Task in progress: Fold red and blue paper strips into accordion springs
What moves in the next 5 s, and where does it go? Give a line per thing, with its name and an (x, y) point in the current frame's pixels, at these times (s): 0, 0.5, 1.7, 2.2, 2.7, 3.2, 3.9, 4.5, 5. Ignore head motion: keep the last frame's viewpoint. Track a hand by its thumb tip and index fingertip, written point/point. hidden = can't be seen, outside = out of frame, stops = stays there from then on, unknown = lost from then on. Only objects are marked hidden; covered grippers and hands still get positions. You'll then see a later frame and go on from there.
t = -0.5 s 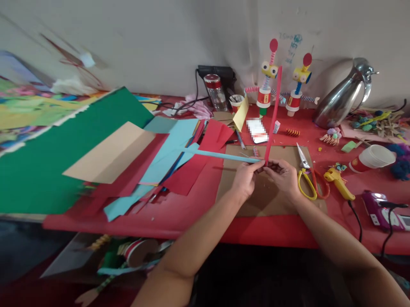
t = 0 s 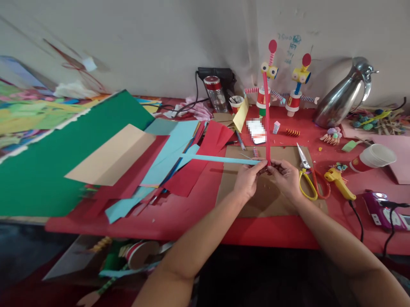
left hand: (268, 162)/(264, 162) (270, 163)/(266, 164) (272, 166)/(267, 161) (276, 170)/(268, 163) (273, 168)/(269, 164) (272, 168)/(269, 161) (272, 169)/(268, 166) (273, 169)/(265, 165) (269, 161)/(268, 161)
right hand: (267, 168)/(266, 163) (269, 166)/(268, 163) (273, 162)/(272, 169) (273, 163)/(272, 169) (274, 162)/(273, 167) (273, 163)/(275, 166) (270, 167)/(274, 168) (271, 167)/(271, 169) (273, 164)/(270, 165)

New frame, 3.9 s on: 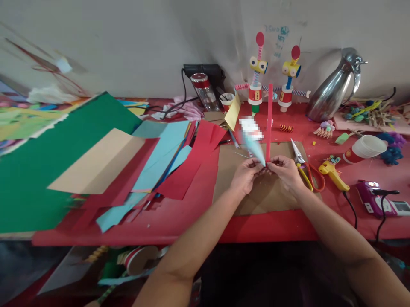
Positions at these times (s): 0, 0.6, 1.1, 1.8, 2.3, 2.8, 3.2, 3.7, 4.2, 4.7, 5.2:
left hand: (267, 165)/(262, 163) (267, 166)/(260, 162) (262, 158)/(262, 157) (265, 162)/(261, 162) (267, 167)/(265, 164) (261, 161)/(257, 158) (265, 162)/(261, 161) stops

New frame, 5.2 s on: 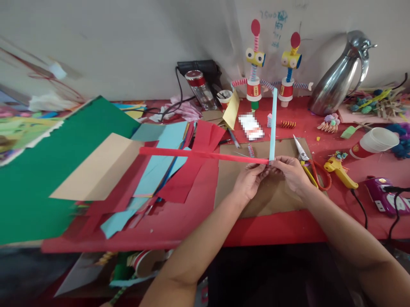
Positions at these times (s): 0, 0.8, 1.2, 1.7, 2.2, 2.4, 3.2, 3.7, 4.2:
right hand: (269, 161)/(271, 166) (267, 162)/(269, 166) (266, 162)/(269, 167) (268, 164)/(266, 165) (266, 166)/(263, 162) (267, 162)/(267, 163) (274, 155)/(269, 164) (268, 163)/(264, 161) (269, 161)/(266, 161)

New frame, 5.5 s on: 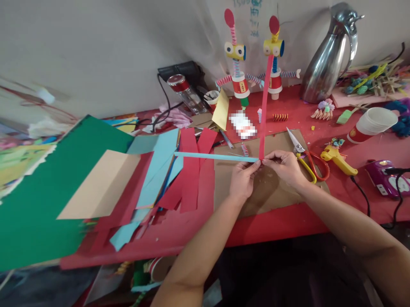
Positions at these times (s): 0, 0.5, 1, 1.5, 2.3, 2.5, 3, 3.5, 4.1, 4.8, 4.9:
right hand: (259, 160)/(262, 162) (259, 162)/(258, 163) (259, 162)/(257, 163) (260, 162)/(258, 165) (260, 161)/(265, 168) (260, 160)/(266, 169) (263, 158)/(265, 164) (262, 160)/(265, 166) (263, 163)/(267, 168) (263, 164)/(265, 168) (260, 161)/(263, 167)

